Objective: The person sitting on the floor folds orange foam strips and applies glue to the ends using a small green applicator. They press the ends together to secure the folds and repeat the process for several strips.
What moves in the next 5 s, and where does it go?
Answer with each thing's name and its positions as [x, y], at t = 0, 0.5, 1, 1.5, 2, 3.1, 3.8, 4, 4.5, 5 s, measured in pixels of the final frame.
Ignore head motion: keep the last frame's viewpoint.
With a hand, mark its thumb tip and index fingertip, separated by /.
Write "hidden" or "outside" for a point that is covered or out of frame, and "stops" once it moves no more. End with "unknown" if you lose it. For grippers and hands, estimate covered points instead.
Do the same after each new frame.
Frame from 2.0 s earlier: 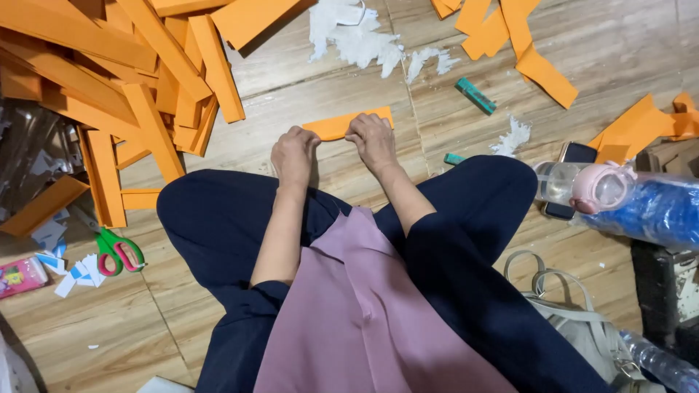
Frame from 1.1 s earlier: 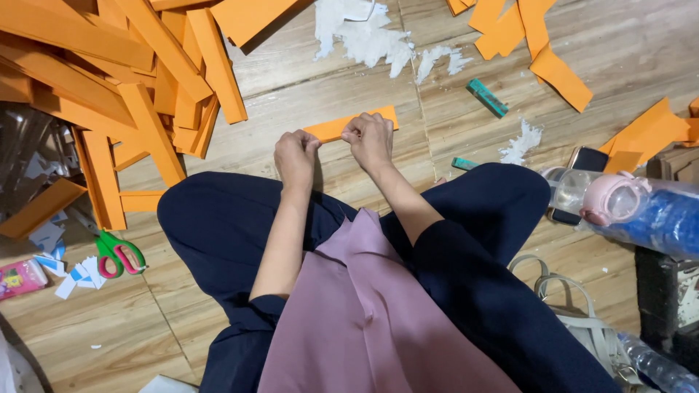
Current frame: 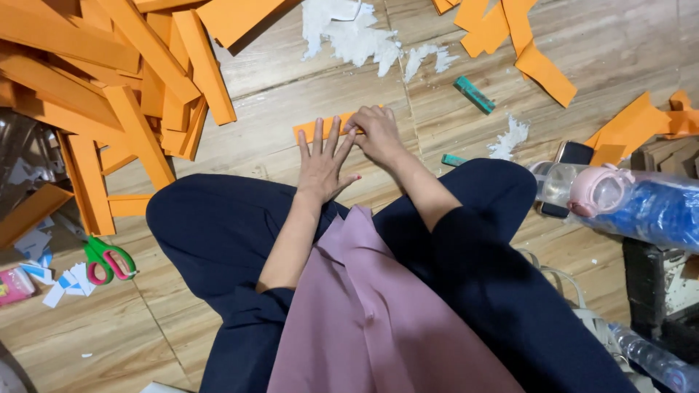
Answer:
orange foam strip: [341, 124] [337, 124] [339, 125] [337, 126] [336, 124] [316, 95] [322, 111] stops
green rectangular applicator: [474, 95] [474, 95] [474, 95] [474, 95] [474, 95] [474, 95] [468, 90] [395, 102] [357, 113] [324, 34]
left hand: [360, 177]/[355, 131] [364, 168]/[353, 126] [370, 168]/[360, 125] [371, 169]/[360, 125] [355, 162]/[354, 125] [303, 94]/[301, 51] [344, 137]/[330, 88] [344, 138]/[328, 88] [335, 146]/[315, 84] [329, 153]/[314, 78]
right hand: [348, 139]/[349, 130] [359, 128]/[361, 125] [375, 122]/[377, 117] [380, 120]/[382, 118] [350, 159]/[353, 128] [337, 137]/[339, 140] [463, 90]/[466, 85] [385, 107]/[382, 94] [336, 126]/[336, 122] [319, 34]/[319, 34]

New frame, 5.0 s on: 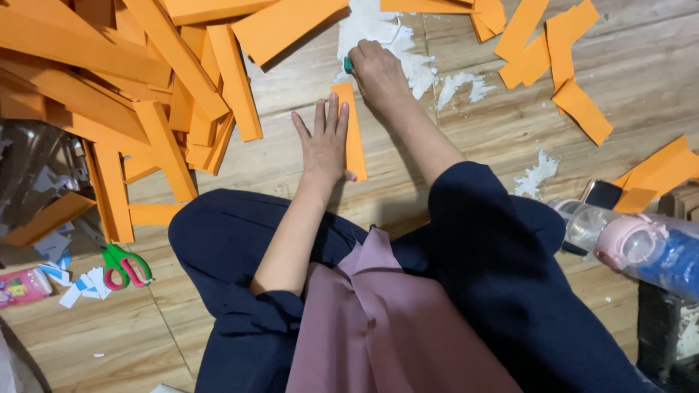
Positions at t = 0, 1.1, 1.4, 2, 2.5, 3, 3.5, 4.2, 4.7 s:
orange foam strip: [349, 131] [348, 130] [348, 129] [318, 139] outside [100, 119] stops
orange foam strip: [287, 24] [287, 24] [287, 24] [287, 24] [287, 24] [287, 24] [296, 2] [285, 3] [370, 156]
green rectangular applicator: [363, 63] [365, 102] [364, 87] [399, 188] [469, 134] [470, 146] stops
left hand: [353, 179]/[346, 104] [351, 181]/[341, 103] [351, 179]/[341, 101] [341, 168]/[339, 132] [29, 45]/[56, 13] [289, 63]/[264, 18] [267, 45]/[259, 18] [250, 14]/[247, 31] [346, 176]/[347, 136]
right hand: [357, 61]/[357, 63] [361, 99]/[360, 104] [351, 87]/[359, 86] [390, 195]/[388, 183] [453, 136]/[478, 112] [351, 149]/[366, 111] [354, 145]/[366, 108] [354, 144]/[367, 108] [395, 140]/[397, 136]

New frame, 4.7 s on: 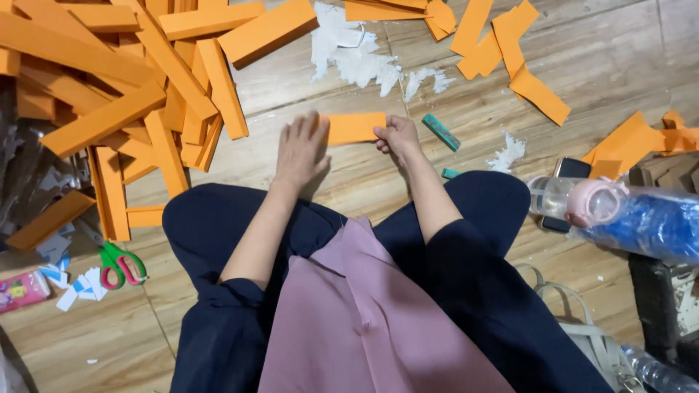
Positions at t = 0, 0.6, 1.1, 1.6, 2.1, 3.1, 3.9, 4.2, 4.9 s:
orange foam strip: [344, 128] [346, 141] [331, 119] [344, 138] [341, 130] [339, 128] [350, 132] stops
left hand: [329, 159]/[327, 121] [316, 144]/[316, 140] [312, 139]/[314, 129] [322, 149]/[320, 142] [312, 144]/[309, 147] [311, 146]/[310, 149] [366, 185]/[363, 141] [371, 182]/[364, 139] [380, 180]/[371, 134]
right hand: [373, 129]/[376, 126] [373, 137]/[373, 131] [348, 144]/[345, 107] [340, 139]/[340, 137] [335, 135]/[346, 141] [337, 139]/[343, 141] [364, 145]/[366, 139] [371, 140]/[375, 136] [372, 136]/[373, 134]

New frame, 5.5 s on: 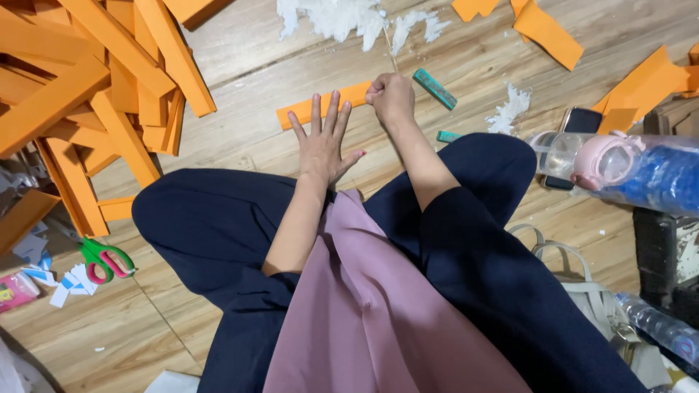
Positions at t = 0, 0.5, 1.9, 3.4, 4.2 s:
orange foam strip: [325, 105] [325, 103] [313, 97] [312, 95] [312, 91]
green rectangular applicator: [435, 88] [435, 88] [435, 88] [337, 128] [311, 5]
left hand: [364, 152]/[349, 103] [355, 152]/[347, 102] [326, 114]/[323, 113] [320, 140]/[309, 62] [317, 135]/[298, 55]
right hand: [367, 98]/[369, 94] [351, 130]/[353, 107] [347, 122]/[352, 107] [326, 130]/[326, 130] [311, 12]/[305, 2]

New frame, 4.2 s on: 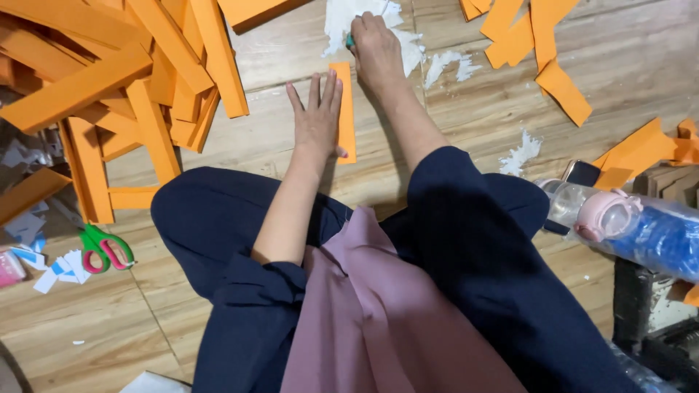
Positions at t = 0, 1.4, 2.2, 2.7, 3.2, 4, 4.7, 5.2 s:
orange foam strip: [343, 112] [341, 114] [316, 141] [41, 17] [75, 30] stops
orange foam strip: [258, 8] [258, 8] [258, 8] [258, 8] [258, 8] outside outside [373, 135]
green rectangular applicator: [365, 39] [369, 88] [467, 109] [485, 130] stops
left hand: [344, 157]/[341, 81] [343, 157]/[339, 81] [311, 131]/[311, 127] [119, 26]/outside [235, 9]/[244, 6] [252, 22]/outside outside/[233, 0] [327, 122]/[324, 125]
right hand: [362, 44]/[359, 35] [351, 83]/[359, 101] [453, 115]/[464, 101] [375, 123]/[383, 97] [343, 125]/[357, 83] [345, 122]/[356, 82] [345, 119]/[356, 80] [357, 122]/[354, 115]

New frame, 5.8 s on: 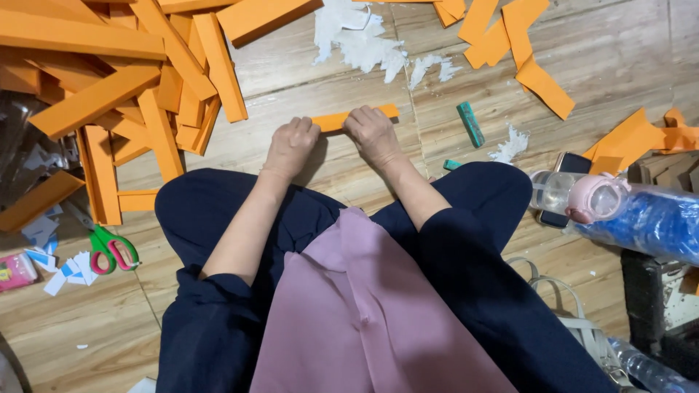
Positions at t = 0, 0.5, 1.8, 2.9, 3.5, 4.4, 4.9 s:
orange foam strip: [348, 119] [348, 123] [332, 126] [332, 129] [333, 127] [334, 128] [333, 122]
left hand: [313, 131]/[310, 135] [316, 134]/[312, 139] [356, 170]/[345, 124] [371, 163]/[358, 118] [372, 163]/[357, 117] [366, 161]/[358, 117] [343, 134]/[351, 116]
right hand: [340, 125]/[351, 129] [339, 130]/[344, 130] [344, 140]/[345, 127] [361, 125]/[364, 123] [371, 120]/[380, 119] [366, 158]/[371, 127] [363, 139]/[372, 124]

